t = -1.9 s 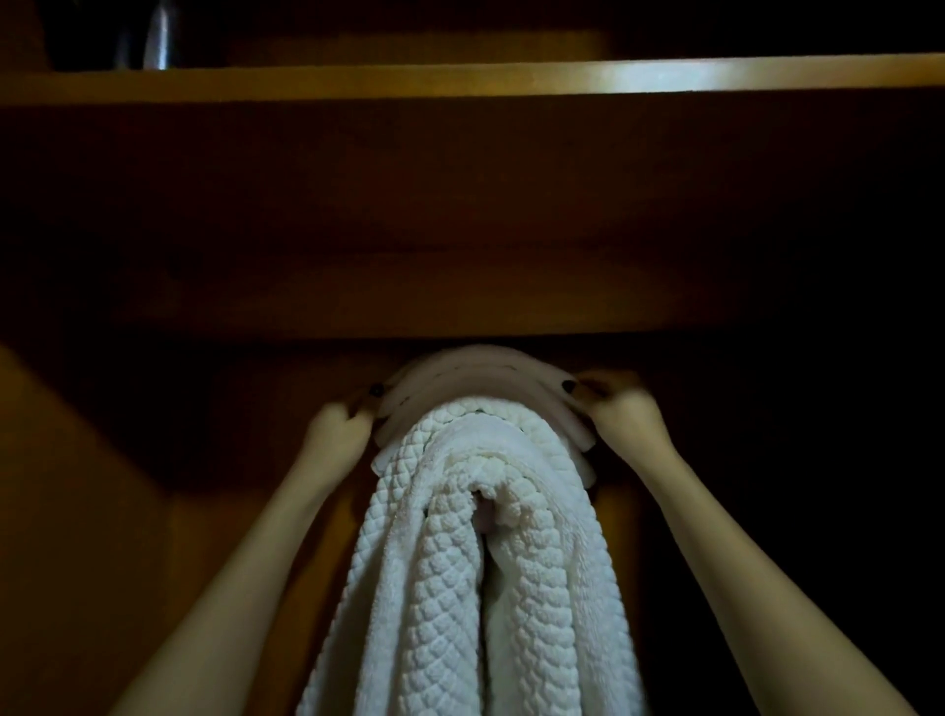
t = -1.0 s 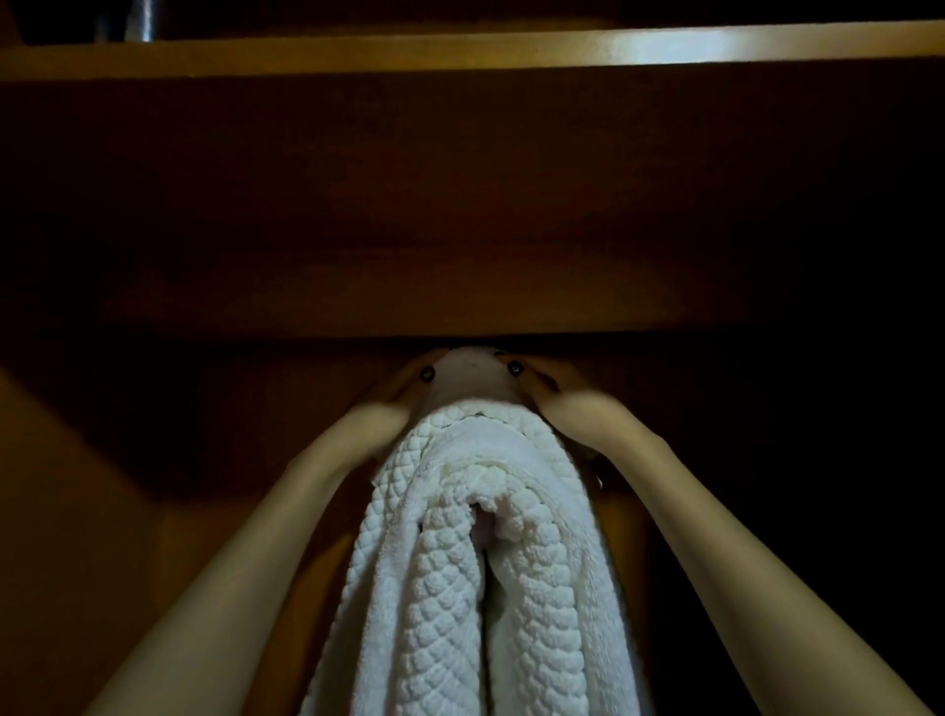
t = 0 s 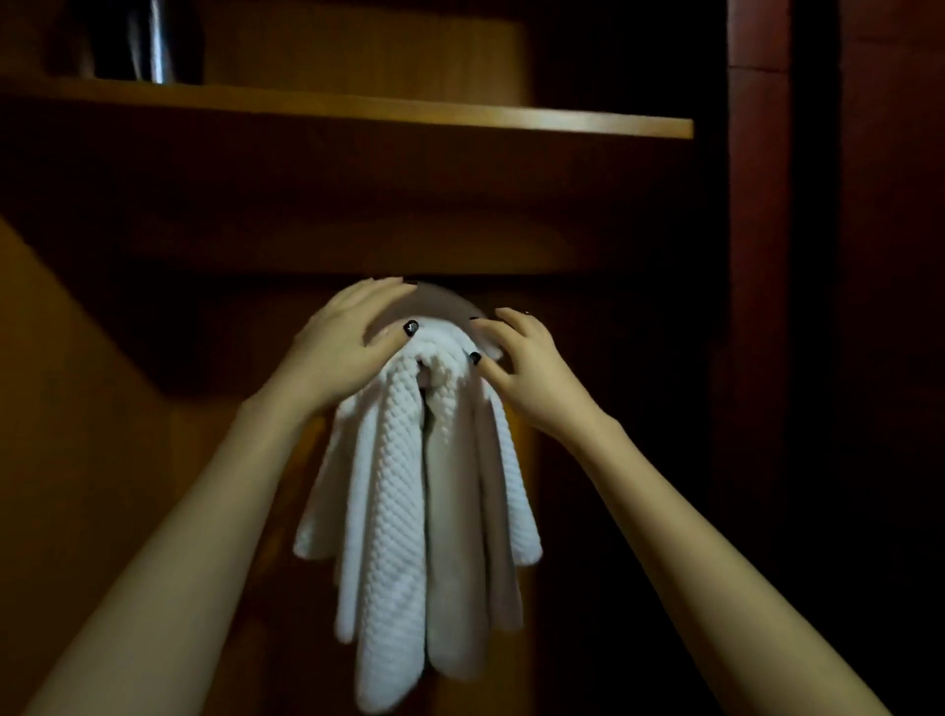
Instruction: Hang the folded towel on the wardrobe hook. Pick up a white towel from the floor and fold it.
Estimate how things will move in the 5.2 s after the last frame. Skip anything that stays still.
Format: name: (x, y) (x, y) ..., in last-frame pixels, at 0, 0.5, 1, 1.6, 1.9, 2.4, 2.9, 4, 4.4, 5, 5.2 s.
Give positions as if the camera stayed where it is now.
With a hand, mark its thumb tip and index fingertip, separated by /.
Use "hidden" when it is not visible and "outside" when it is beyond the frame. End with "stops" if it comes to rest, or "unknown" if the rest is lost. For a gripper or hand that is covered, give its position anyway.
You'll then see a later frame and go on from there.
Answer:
left hand: (405, 324)/(408, 283) outside/(909, 715) unknown
right hand: (477, 353)/(475, 316) outside unknown

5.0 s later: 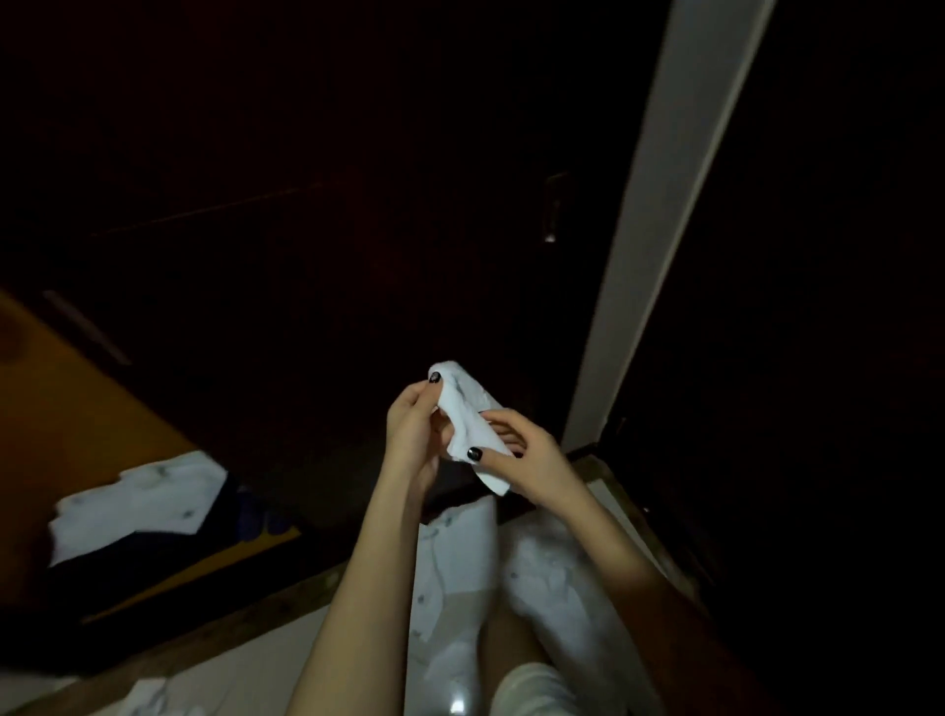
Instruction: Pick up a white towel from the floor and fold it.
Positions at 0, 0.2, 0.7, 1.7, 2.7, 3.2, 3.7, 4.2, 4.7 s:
white towel with red flower: (471, 421) (371, 434) (154, 541) outside outside outside outside outside outside
left hand: (441, 383)/(449, 391) (301, 403)/(305, 409) outside/(5, 509) outside outside outside outside outside outside
right hand: (470, 456)/(473, 420) (341, 483)/(340, 414) (23, 519)/(32, 534) outside outside outside outside outside outside

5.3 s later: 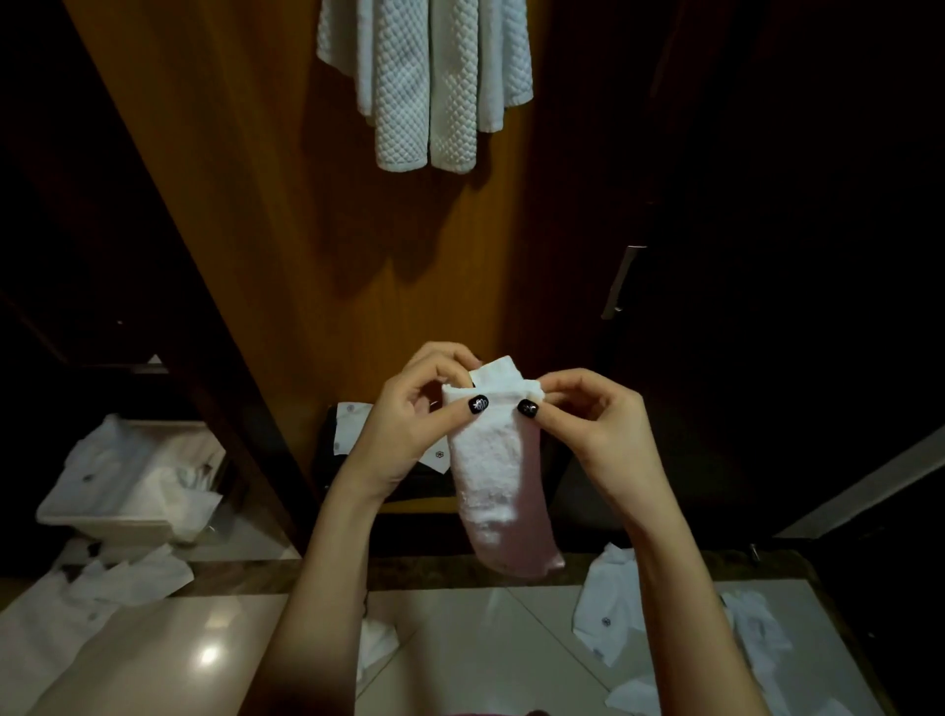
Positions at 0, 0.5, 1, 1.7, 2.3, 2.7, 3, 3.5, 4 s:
white towel with red flower: (501, 472) (505, 478) (514, 481) (496, 399) (495, 299) (512, 302) (511, 294) stops
left hand: (484, 402)/(474, 395) (496, 408)/(495, 402) (501, 398)/(513, 373) (470, 311)/(490, 289) (439, 211)/(443, 176) (449, 210)/(447, 177) (483, 166)/(491, 146) (459, 171)/(462, 147) (436, 217)/(426, 185)
right hand: (523, 405)/(528, 390) (528, 408)/(521, 394) (519, 395)/(524, 392) (523, 374)/(531, 351) (561, 399)/(564, 405) (588, 386)/(605, 389) (552, 410)/(543, 402) (555, 400)/(570, 420) (586, 380)/(585, 371)

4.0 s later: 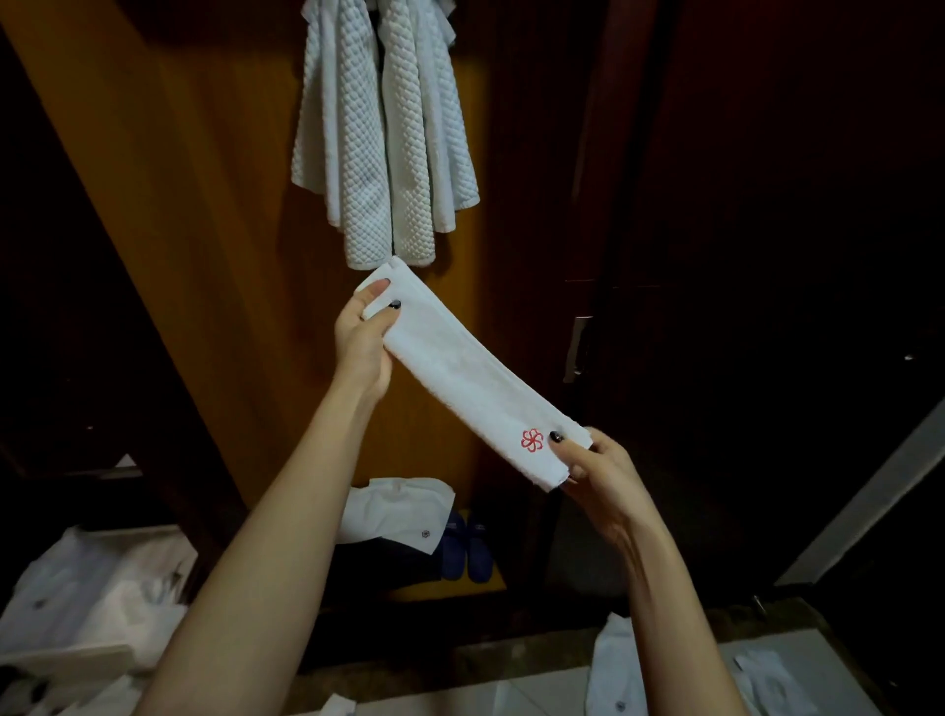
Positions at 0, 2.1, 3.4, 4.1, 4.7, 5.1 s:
white towel with red flower: (467, 375) outside outside outside outside outside
left hand: (400, 311)/(389, 284) outside outside outside outside (460, 88)/(467, 67)
right hand: (547, 443)/(546, 435) outside/(448, 3) outside outside outside (517, 137)/(518, 87)

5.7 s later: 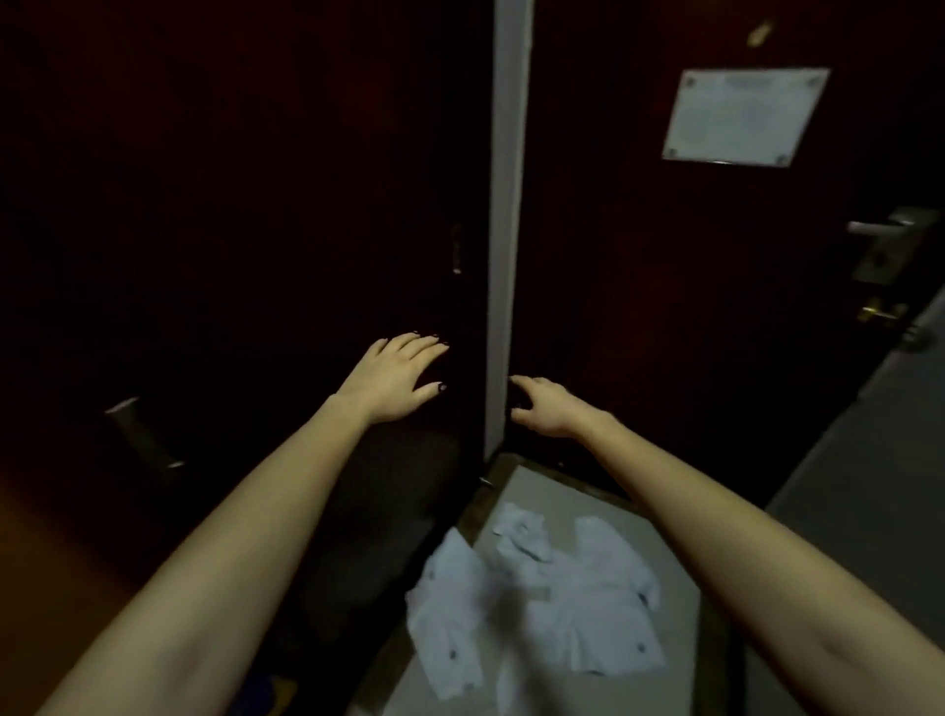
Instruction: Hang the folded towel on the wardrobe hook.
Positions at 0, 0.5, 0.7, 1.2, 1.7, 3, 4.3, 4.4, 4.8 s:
white towel with blue flower: (608, 598) (608, 598) (608, 598) (608, 598) (608, 598) (661, 414) (392, 641) (341, 692) outside
left hand: (441, 382)/(443, 338) (630, 426)/(634, 401) (646, 458)/(650, 436) (624, 544)/(628, 530) (600, 582)/(596, 568) (616, 369)/(623, 375) (199, 646)/(238, 612) (134, 707)/(174, 663) outside
right hand: (509, 412)/(515, 374) (668, 467)/(683, 450) (691, 500)/(706, 487) (671, 586)/(685, 580) (637, 610)/(642, 597) (685, 365)/(677, 380) (439, 504)/(449, 514) (401, 533)/(387, 523) outside

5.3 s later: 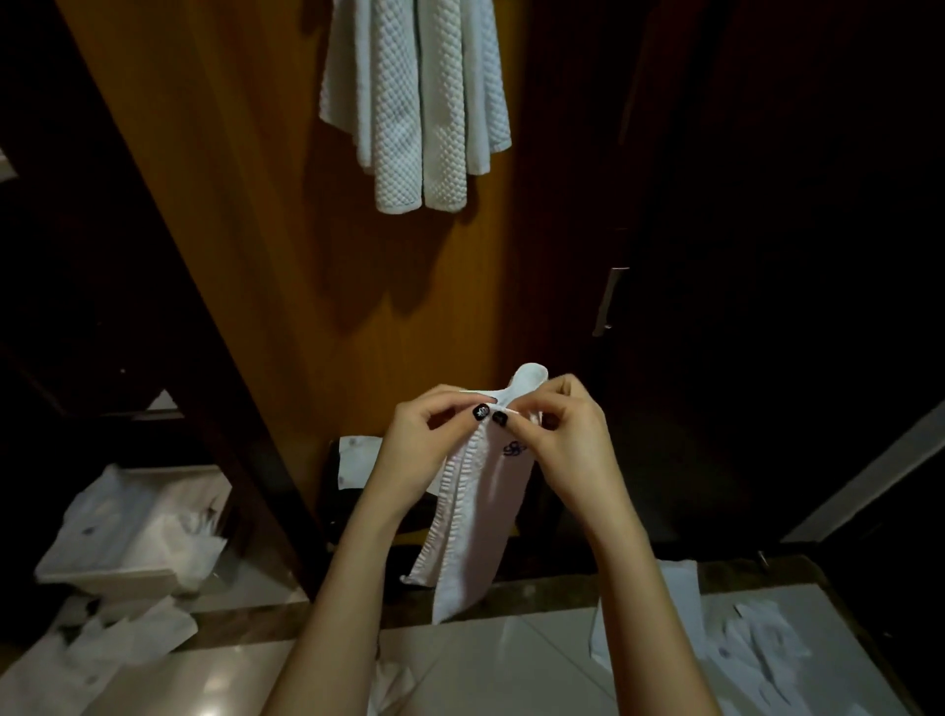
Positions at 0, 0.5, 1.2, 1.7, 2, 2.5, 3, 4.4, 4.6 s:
white towel with blue flower: (480, 502) (472, 475) (468, 474) (478, 466) (483, 464) (474, 484) (450, 489) (481, 448) (501, 396)
left hand: (482, 408)/(495, 398) (466, 379)/(474, 372) (428, 383)/(425, 379) (437, 387)/(438, 377) (457, 396)/(459, 384) (481, 389)/(482, 382) (480, 390)/(484, 381) (472, 382)/(459, 370) (479, 405)/(467, 394)
right hand: (500, 411)/(502, 413) (507, 399)/(514, 401) (525, 396)/(543, 407) (532, 415)/(538, 422) (565, 395)/(559, 393) (535, 380)/(528, 359) (495, 418)/(493, 409) (499, 364)/(517, 380) (524, 308)/(538, 323)

